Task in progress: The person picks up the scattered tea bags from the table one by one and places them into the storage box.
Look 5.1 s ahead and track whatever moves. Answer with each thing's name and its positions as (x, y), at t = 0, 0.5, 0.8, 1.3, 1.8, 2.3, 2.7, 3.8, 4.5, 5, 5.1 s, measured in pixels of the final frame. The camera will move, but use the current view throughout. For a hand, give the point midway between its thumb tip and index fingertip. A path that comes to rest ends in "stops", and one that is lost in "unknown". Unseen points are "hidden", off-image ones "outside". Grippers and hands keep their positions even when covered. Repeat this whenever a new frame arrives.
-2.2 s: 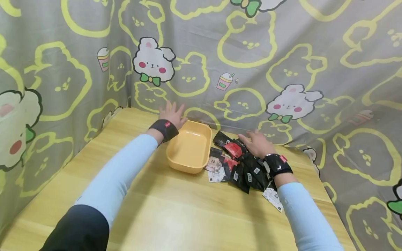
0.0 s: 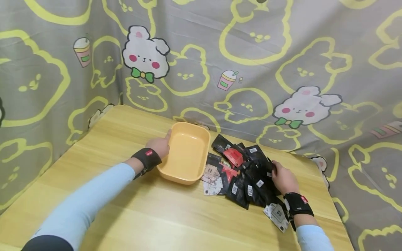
black tea bag with barcode: (271, 167) (212, 137) (183, 135) (180, 143) (185, 142) stops
black tea bag with barcode: (254, 153) (254, 153) (254, 153) (254, 153) (254, 153) (254, 153) (251, 155) (204, 130) (174, 144) (178, 143) (178, 143)
right hand: (277, 165) (220, 137) (194, 136) (187, 143) (245, 140) (256, 156) (256, 160) (212, 131) (186, 145) (224, 141) (231, 144)

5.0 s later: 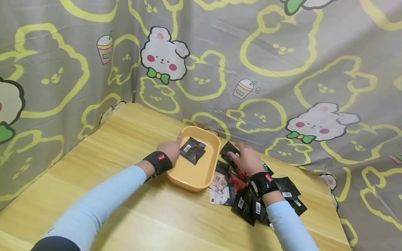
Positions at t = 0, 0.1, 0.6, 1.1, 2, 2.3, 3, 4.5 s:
red and black tea bag: (243, 164) (243, 164) (243, 163) (251, 159) (203, 140) (189, 150) (188, 156) (188, 156)
black tea bag with barcode: (287, 188) (287, 188) (287, 188) (287, 188) (287, 188) (287, 188) (287, 188) (279, 179)
right hand: (236, 149) (242, 153) (247, 166) (258, 161) (211, 142) (195, 148) (217, 148) (291, 179)

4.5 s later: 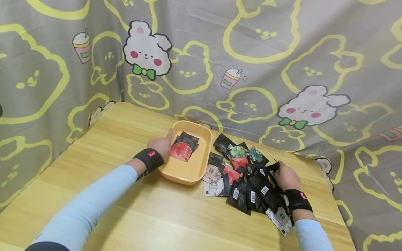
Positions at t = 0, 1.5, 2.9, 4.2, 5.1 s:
black tea bag with barcode: (273, 168) (193, 146) stops
black tea bag with barcode: hidden (273, 175) (278, 170) (179, 142) (188, 139)
right hand: (284, 167) (206, 144) (284, 175) (191, 140) (263, 160)

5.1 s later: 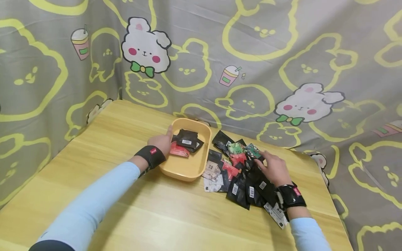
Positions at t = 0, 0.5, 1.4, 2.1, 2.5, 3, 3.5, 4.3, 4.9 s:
black tea bag with barcode: (283, 184) (284, 182) (278, 163) (210, 132) (182, 140) (192, 151) stops
teal patterned tea bag: (254, 151) (254, 151) (254, 151) (254, 151) (254, 151) (254, 151) (250, 150) (254, 149) (209, 131)
right hand: (262, 156) (284, 181) (285, 169) (220, 136) (191, 140) (224, 139) (255, 149) (262, 151) (218, 132)

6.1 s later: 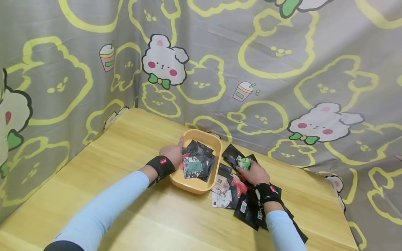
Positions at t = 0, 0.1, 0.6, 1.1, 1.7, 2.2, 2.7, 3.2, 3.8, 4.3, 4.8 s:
light green patterned tea bag: (244, 163) (244, 163) (241, 163) (243, 156) (239, 151) (200, 149) (198, 163) stops
pinkish red patterned tea bag: (249, 171) (249, 171) (249, 171) (249, 171) (249, 171) (249, 171) (249, 171) (250, 162) (248, 162) (247, 168) (248, 158)
right hand: (248, 167) (247, 171) (245, 171) (248, 157) (243, 151) (205, 149) (219, 151) (252, 160) (250, 169) (250, 174) (254, 166)

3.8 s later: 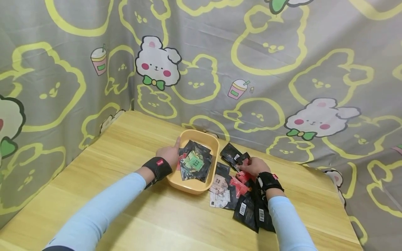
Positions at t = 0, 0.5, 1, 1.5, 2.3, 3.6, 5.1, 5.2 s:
pinkish red patterned tea bag: (244, 161) (244, 167) (245, 157) (221, 142) (200, 151) (200, 151) hidden hidden
black tea bag: (230, 153) (230, 153) (230, 153) (230, 153) (230, 153) (228, 154) (191, 146) (193, 146)
right hand: (247, 168) (248, 172) (252, 164) (228, 144) (227, 139) (237, 152) (196, 147) (200, 147)

